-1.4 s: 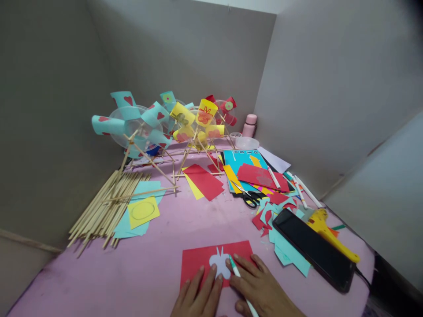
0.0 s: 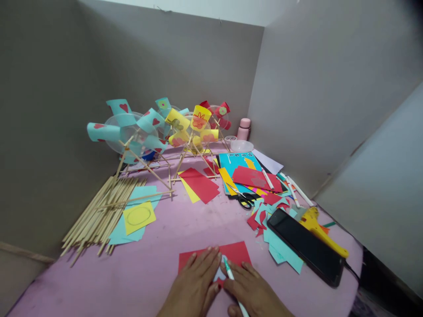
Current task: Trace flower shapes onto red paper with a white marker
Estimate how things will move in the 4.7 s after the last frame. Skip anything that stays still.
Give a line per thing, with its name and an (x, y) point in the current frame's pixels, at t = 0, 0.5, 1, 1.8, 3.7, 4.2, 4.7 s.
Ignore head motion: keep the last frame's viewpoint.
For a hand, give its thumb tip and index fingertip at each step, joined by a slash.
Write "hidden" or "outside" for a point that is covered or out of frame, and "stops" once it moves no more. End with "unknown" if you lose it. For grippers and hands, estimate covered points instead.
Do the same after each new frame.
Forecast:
white marker with green tip: (235, 287) (238, 291) (255, 288) (238, 294) (267, 286) (259, 287) (258, 285)
left hand: (215, 281)/(223, 257) (219, 302)/(222, 279) (222, 304)/(223, 279) (209, 295)/(217, 273) (222, 306)/(225, 277) (224, 302)/(223, 276) (221, 302)/(222, 277)
right hand: (224, 310)/(223, 287) (228, 304)/(222, 286) (247, 287)/(239, 280) (229, 300)/(223, 294) (255, 274)/(247, 270) (251, 280)/(242, 280) (251, 281)/(242, 279)

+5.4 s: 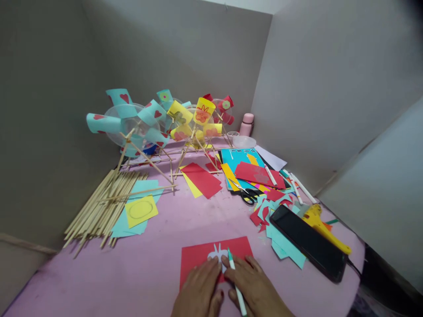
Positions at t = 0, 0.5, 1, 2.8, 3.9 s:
white marker with green tip: (237, 283) (237, 283) (239, 287) (263, 276) (239, 281)
left hand: (217, 289)/(220, 266) (210, 263)/(219, 245) (214, 279)/(221, 268) (230, 303)/(225, 272) (229, 293)/(225, 268)
right hand: (229, 287)/(221, 275) (229, 288)/(222, 278) (236, 284)/(225, 277) (251, 265)/(241, 259) (231, 276)/(226, 277)

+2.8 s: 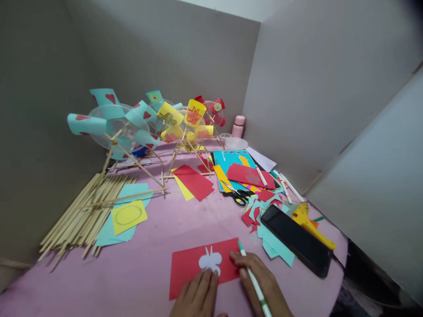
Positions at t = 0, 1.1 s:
white marker with green tip: (254, 278) (231, 286)
left hand: (222, 309)/(217, 277) (220, 299)/(216, 273)
right hand: (242, 268)/(233, 263) (223, 281)/(218, 282)

